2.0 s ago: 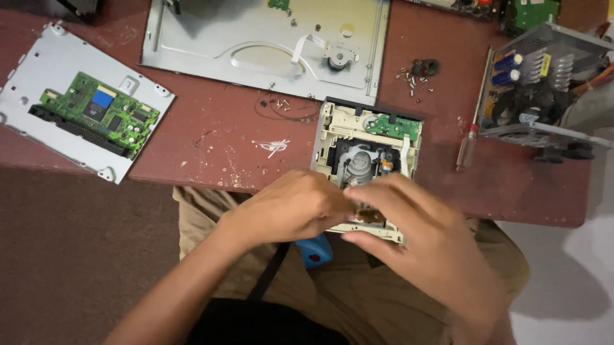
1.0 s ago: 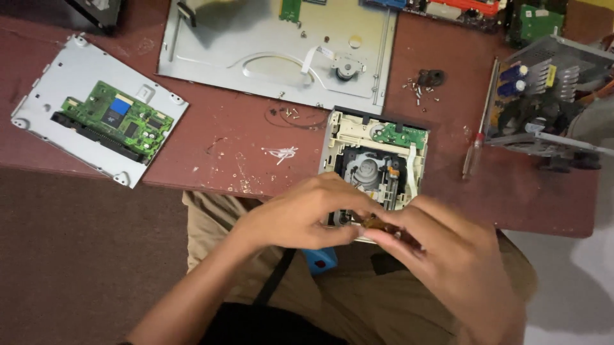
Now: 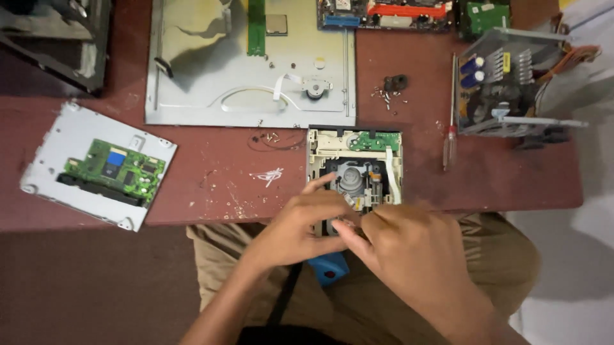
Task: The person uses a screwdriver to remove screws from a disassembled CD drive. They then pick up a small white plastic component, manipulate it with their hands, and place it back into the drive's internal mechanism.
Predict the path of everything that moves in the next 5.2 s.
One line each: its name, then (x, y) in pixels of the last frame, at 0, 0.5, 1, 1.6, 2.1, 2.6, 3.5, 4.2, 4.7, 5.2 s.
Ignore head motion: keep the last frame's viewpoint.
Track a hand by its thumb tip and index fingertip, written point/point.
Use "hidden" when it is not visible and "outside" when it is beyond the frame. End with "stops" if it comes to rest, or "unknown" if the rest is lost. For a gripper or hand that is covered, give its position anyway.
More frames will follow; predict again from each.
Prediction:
small amber-handled screwdriver: (345, 222) (352, 227) (350, 229) (351, 231) (352, 233) (442, 237) (453, 220) (420, 183) (420, 180) (416, 169)
left hand: (359, 238)/(357, 229) (354, 231)/(364, 226) (353, 231)/(359, 230) (357, 234)/(365, 228) (359, 240)/(365, 232) (326, 225)/(334, 224) (328, 224)/(323, 212) (249, 294)/(246, 260) (247, 287)/(246, 257) (246, 293)/(246, 260)
right hand: (340, 220)/(384, 247) (354, 239)/(380, 237) (366, 241)/(351, 222) (362, 245)/(350, 225) (347, 247)/(348, 215) (483, 221)/(480, 241) (487, 224)/(472, 219) (424, 186)/(427, 180) (423, 187)/(424, 179) (351, 224)/(363, 177)

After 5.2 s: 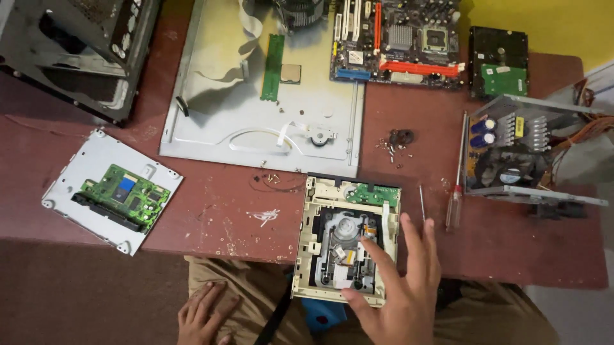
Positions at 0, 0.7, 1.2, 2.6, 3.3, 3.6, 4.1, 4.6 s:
spindle motor with white ribbon cable: (319, 137) (319, 137) (319, 137) (326, 142) (352, 232) (351, 232) (353, 228) (354, 226)
left hand: (232, 334)/(238, 297) (229, 319)/(238, 294) (241, 336)/(238, 298) (332, 161)/(338, 139) (344, 241)/(351, 223) (348, 236)/(342, 239) (333, 236)/(341, 241) (333, 233)/(346, 233)
right hand: (339, 287)/(358, 236) (323, 264)/(345, 251) (323, 267)/(348, 266) (436, 259)/(430, 244) (431, 257)/(426, 244) (431, 257)/(424, 243) (406, 254)/(404, 244) (365, 235)/(368, 237)

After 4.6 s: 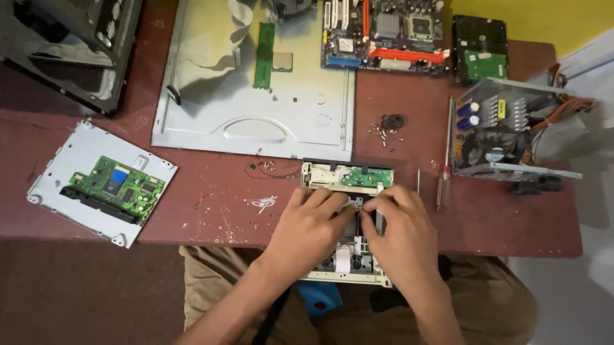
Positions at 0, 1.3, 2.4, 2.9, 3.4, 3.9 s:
small amber-handled screwdriver: (418, 186) (418, 186) (418, 186) (418, 186) (423, 216) (452, 231)
left hand: (335, 211)/(347, 210) (338, 204)/(339, 204) (343, 205)/(342, 199) (349, 222)/(350, 204) (242, 166)/(242, 153) (260, 172)/(266, 167)
right hand: (365, 213)/(369, 215) (366, 206)/(364, 209) (383, 206)/(389, 192) (411, 216)/(432, 209) (427, 226)/(431, 220) (453, 236)/(454, 231)

